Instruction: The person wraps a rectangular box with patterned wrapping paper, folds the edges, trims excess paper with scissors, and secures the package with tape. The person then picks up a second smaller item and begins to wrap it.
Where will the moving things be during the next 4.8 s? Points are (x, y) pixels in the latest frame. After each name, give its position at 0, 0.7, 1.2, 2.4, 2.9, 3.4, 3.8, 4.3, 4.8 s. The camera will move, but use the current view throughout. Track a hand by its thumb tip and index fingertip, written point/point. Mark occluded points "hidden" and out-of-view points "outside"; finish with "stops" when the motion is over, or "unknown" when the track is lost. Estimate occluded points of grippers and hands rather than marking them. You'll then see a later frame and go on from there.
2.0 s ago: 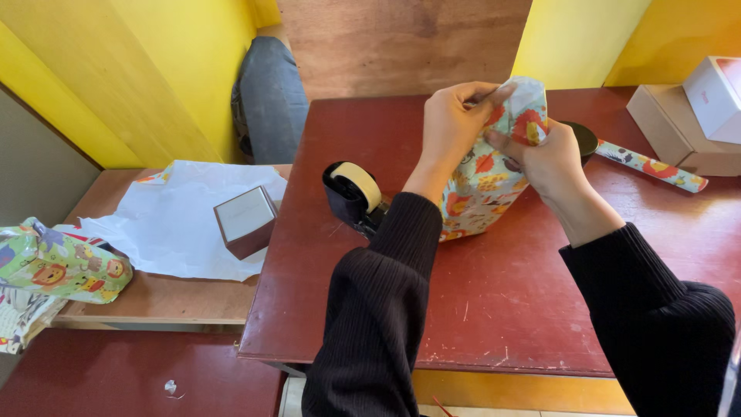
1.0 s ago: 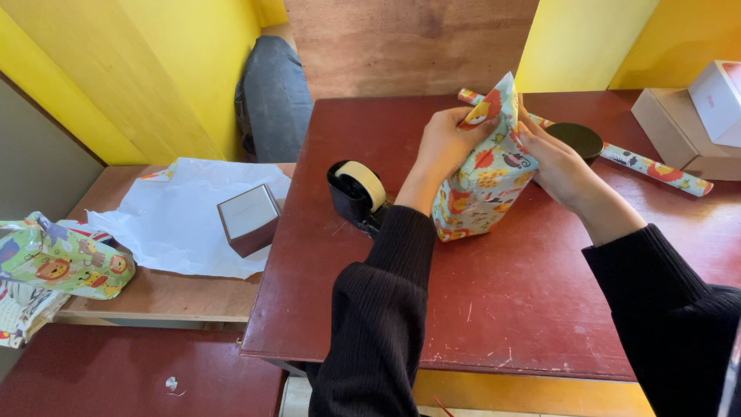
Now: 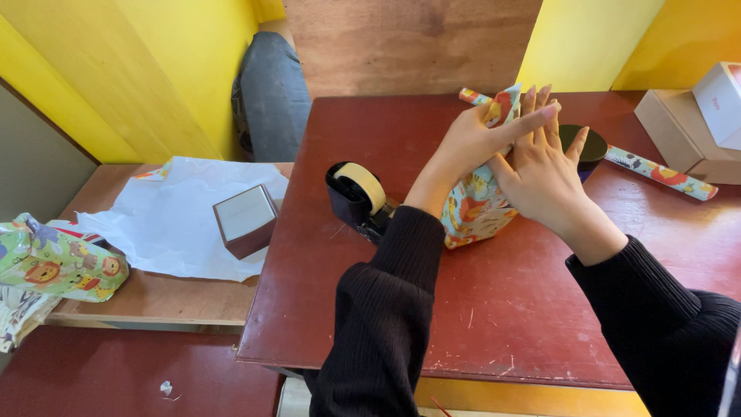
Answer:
box wrapped in animal-print paper: (483, 193) (498, 187) (493, 186) (496, 191) (502, 194) (501, 193) (503, 194) (498, 192) (494, 190)
left hand: (531, 122)/(512, 124) (514, 106)/(506, 101) (509, 111)/(519, 90) (505, 110)/(517, 92) (532, 94)/(502, 108) (509, 99)/(505, 99) (509, 114)/(507, 103) (509, 108)/(511, 110) (517, 105)/(506, 112)
right hand: (486, 152)/(529, 94) (509, 140)/(508, 125) (511, 147)/(509, 126) (512, 151)/(511, 127) (511, 149)/(510, 127) (512, 153)/(509, 125) (510, 150)/(508, 134) (507, 148)/(503, 149) (514, 146)/(509, 144)

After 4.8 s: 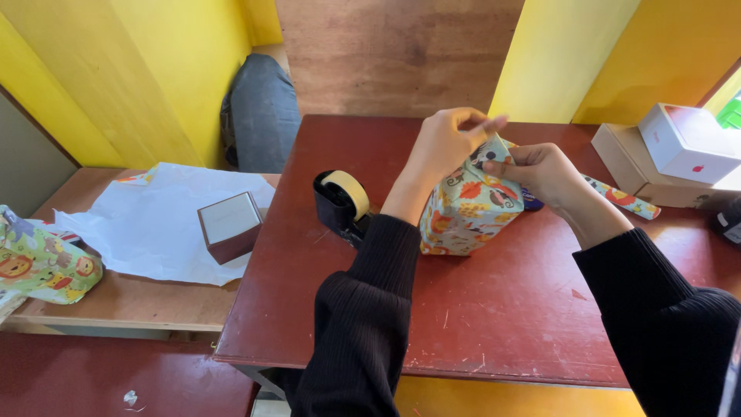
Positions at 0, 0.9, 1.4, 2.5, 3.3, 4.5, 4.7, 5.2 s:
box wrapped in animal-print paper: (471, 205) (477, 205) (471, 205) (467, 205) (478, 196) (459, 211) (459, 220) (456, 219)
left hand: (491, 130)/(481, 136) (489, 122)/(485, 128) (490, 155)/(478, 123) (470, 162)/(471, 157) (482, 232)/(435, 180) (477, 269)/(517, 228) (449, 282)/(495, 264) (439, 268)/(462, 256)
right hand: (489, 166)/(485, 165) (484, 168)/(480, 162) (483, 146)/(476, 146) (485, 164)/(485, 160) (491, 163)/(489, 157) (500, 282)/(497, 292) (493, 279)/(486, 282) (526, 261)/(503, 271)

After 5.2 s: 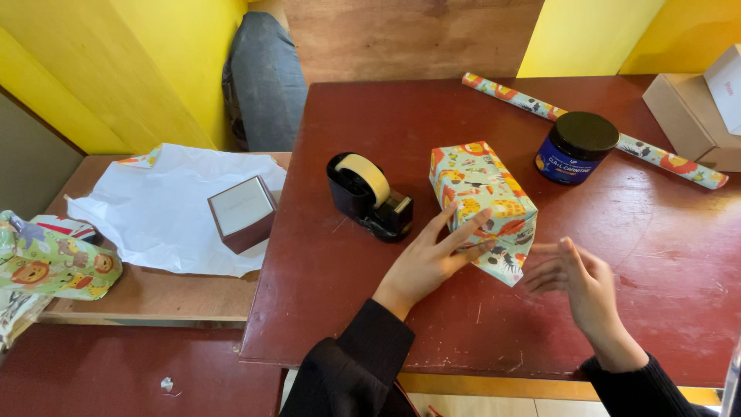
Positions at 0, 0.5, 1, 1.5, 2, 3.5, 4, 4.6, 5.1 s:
left hand: (464, 252)/(491, 239) (477, 261)/(499, 247) (475, 267)/(507, 245) (470, 275)/(465, 273) (470, 273)/(475, 265) (492, 295)/(492, 287) (499, 301)/(499, 287) (509, 298)/(502, 292) (510, 297)/(508, 289)
right hand: (562, 239)/(533, 249) (529, 261)/(517, 252) (529, 277)/(526, 255) (516, 285)/(511, 274) (507, 276)/(512, 268) (527, 272)/(526, 278) (521, 291)/(527, 288) (530, 292)/(526, 284) (529, 296)/(527, 287)

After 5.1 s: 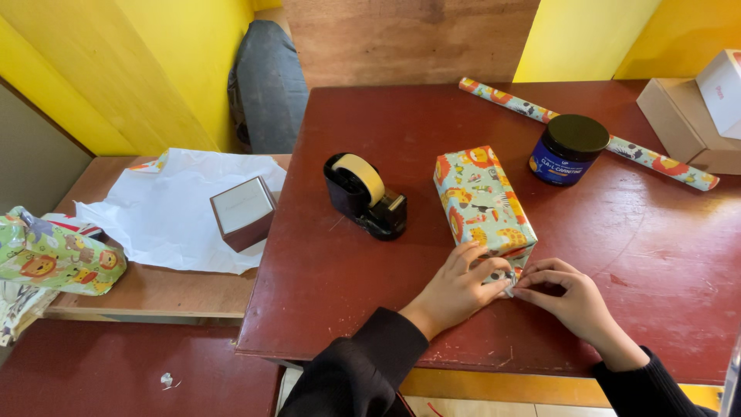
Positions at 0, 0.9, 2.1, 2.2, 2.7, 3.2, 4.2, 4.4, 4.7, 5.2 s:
box wrapped in animal-print paper: (484, 204) (478, 203) (501, 158) (497, 158) (461, 200) stops
scissors with black and pink handles: outside outside outside outside outside outside outside outside outside (147, 398)
left hand: (503, 293)/(501, 286) (497, 292)/(500, 274) (487, 194)/(505, 185) (488, 208)/(504, 191) (392, 280)/(402, 275) (212, 345)/(206, 334) outside outside outside (179, 375)/(171, 369)
right hand: (523, 294)/(522, 286) (510, 277)/(508, 264) (523, 191)/(529, 187) (520, 194)/(526, 192) (427, 289)/(427, 286) (330, 331)/(328, 318) (218, 374)/(189, 352) (221, 374)/(198, 355) (226, 375)/(215, 361) (204, 379)/(190, 358)

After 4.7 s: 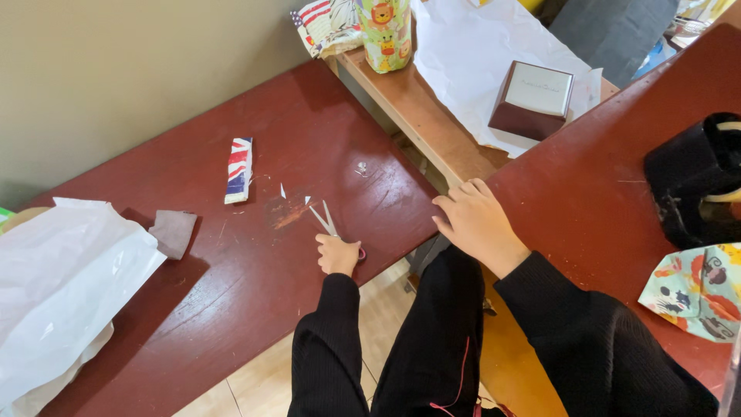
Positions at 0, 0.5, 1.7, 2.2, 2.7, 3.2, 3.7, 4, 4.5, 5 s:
box wrapped in animal-print paper: (704, 292) (704, 292) (704, 292) (720, 291) (713, 295) (703, 284) (662, 293) (597, 333) (528, 348) (509, 331)
scissors with black and pink handles: (333, 234) (402, 181) outside outside outside outside outside outside outside outside
left hand: (359, 243)/(326, 241) (407, 185)/(399, 175) (683, 301)/(691, 284) (634, 317)/(654, 314) (627, 307)/(663, 311) (626, 313)/(673, 315) outside outside outside outside
right hand: (436, 218)/(437, 202) (445, 209)/(448, 184) (701, 319)/(707, 310) (740, 396)/outside (729, 382)/outside outside outside outside outside outside

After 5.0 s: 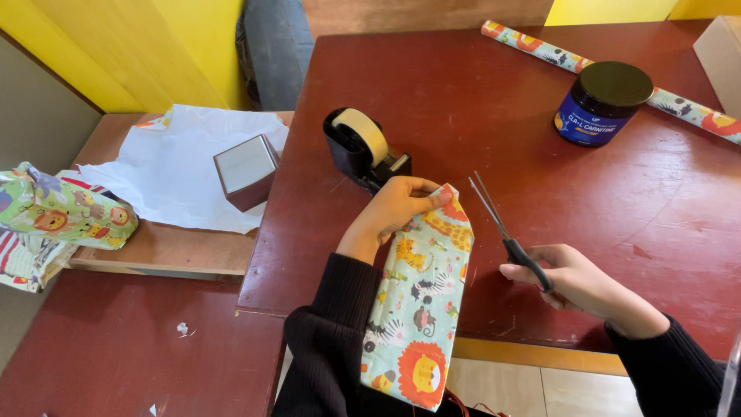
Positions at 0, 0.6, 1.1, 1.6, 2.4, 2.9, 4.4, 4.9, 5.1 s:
box wrapped in animal-print paper: (419, 301) (436, 300) (438, 300) (445, 298) stops
scissors with black and pink handles: (507, 239) (480, 223) (480, 220) (480, 217) (481, 217) (482, 217) (491, 200) (549, 163) (550, 167)
right hand: (501, 264)/(513, 279) (484, 250)/(498, 268) (485, 244)/(501, 263) (488, 240)/(501, 255) (490, 240)/(505, 256) (493, 241)/(507, 257) (494, 235)/(508, 237) (561, 196)/(571, 176) (567, 195)/(580, 176)

